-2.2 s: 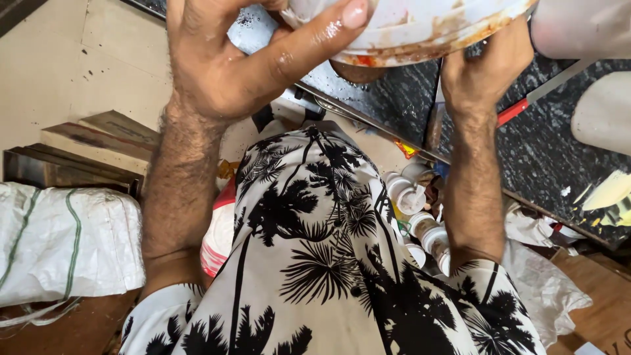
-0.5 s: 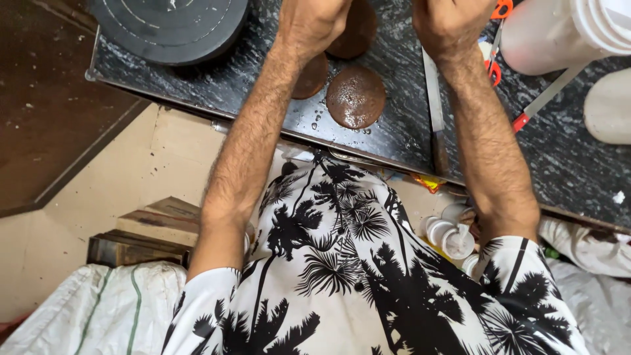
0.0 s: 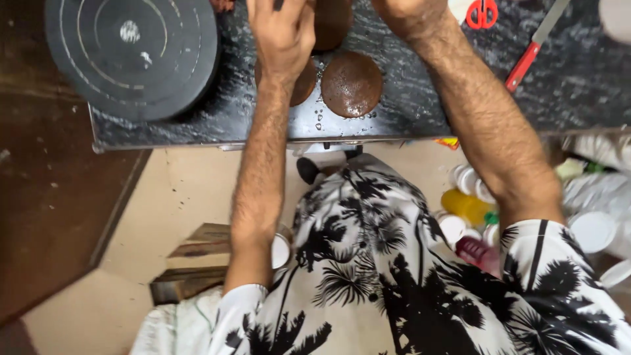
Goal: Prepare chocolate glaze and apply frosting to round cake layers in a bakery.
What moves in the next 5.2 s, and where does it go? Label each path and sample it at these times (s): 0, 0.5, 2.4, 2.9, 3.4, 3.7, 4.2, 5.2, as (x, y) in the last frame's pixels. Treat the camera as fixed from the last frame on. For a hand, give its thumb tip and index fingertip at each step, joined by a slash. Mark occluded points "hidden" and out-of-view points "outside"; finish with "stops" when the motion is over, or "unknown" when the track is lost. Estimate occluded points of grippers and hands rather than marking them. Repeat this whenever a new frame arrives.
long knife with wooden handle: (419, 80) (419, 80) (419, 80) (377, 41) (360, 20) (413, 94) (357, 96) (335, 145)
orange stringy rag: (224, 5) (224, 5) hidden hidden hidden (102, 114) (140, 148) (203, 202)
left hand: (304, 4)/outside (349, 32)/(293, 0) unknown

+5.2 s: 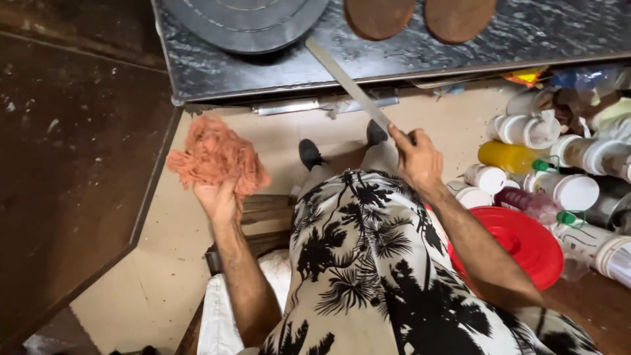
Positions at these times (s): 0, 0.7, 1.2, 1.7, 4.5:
long knife with wooden handle: (355, 91) outside outside stops
orange stringy rag: (217, 156) (386, 96) (602, 59) outside outside
left hand: (239, 172)/(216, 149) (379, 127)/(365, 84) (549, 92)/(579, 59) (600, 26)/(615, 3) outside
right hand: (408, 146)/(398, 128) (513, 62)/(527, 35) (561, 68)/(572, 50) (559, 77)/outside outside

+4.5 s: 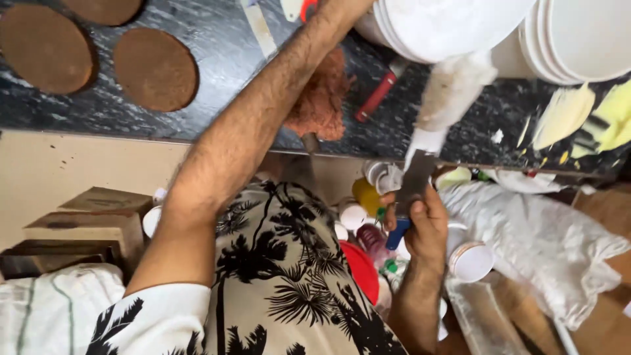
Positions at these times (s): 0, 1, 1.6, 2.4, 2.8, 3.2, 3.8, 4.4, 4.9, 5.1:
blue-handled icing spatula: (429, 148) (363, 93) (340, 89) (354, 79) (317, 105) (304, 104) (334, 81) (261, 71) (240, 112) (344, 70)
round chocolate cake layer: (44, 47) (44, 47) (44, 47) (153, 63) (169, 62) (165, 63) (185, 45) stops
round chocolate cake layer: (155, 69) (260, 52) (264, 60) stops
left hand: outside/(393, 0) (280, 39)/(247, 20) (164, 58)/(135, 38) (180, 40)/(155, 33) (197, 40)/(179, 35) (187, 47)/(161, 27) unknown
right hand: (420, 201)/(408, 179) (348, 158)/(360, 130) (345, 119)/(342, 92) (348, 116)/(350, 91) (321, 144)/(317, 120) (314, 150)/(313, 124) (338, 114)/(340, 85) (281, 106)/(270, 75) (275, 153)/(263, 128) (342, 119)/(345, 93)

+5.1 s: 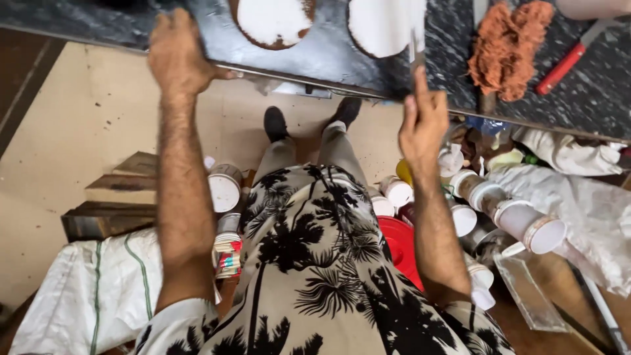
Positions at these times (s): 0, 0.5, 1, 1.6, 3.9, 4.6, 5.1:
blue-handled icing spatula: (416, 47) (368, 58) (397, 56) outside (539, 85) (326, 4) outside
left hand: (233, 73)/(188, 24) (230, 75)/(186, 30) (228, 78)/(186, 30) (228, 103)/(192, 87) unknown
right hand: (406, 100)/(415, 72) (379, 106)/(385, 78) (389, 101)/(404, 73) outside (548, 139)/(542, 110) (352, 62)/(345, 28) (367, 13)/(377, 3)

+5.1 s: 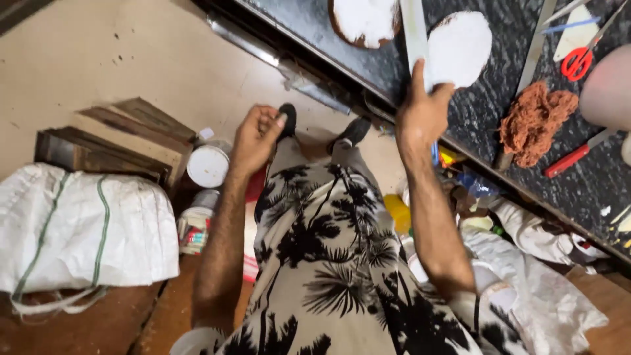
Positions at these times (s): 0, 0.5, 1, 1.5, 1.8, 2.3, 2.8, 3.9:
orange stringy rag: (535, 122) (535, 122) (535, 122) (535, 122) (535, 122) (535, 122) (535, 122) (511, 88)
blue-handled icing spatula: (415, 44) (376, 55) (365, 59) (381, 86) (412, 61) (439, 50) (402, 74) hidden
left hand: (282, 121)/(277, 114) (285, 119)/(278, 114) (286, 117)/(280, 111) (283, 114)/(278, 106) (286, 115)/(280, 107) (288, 117)/(281, 107) (291, 122)/(283, 114) (502, 113)/(522, 89)
right hand: (416, 82)/(426, 77) (382, 103)/(383, 78) (379, 110)/(381, 82) (389, 140)/(390, 113) (403, 112)/(409, 85) (431, 98)/(434, 64) (398, 130)/(399, 99) unknown

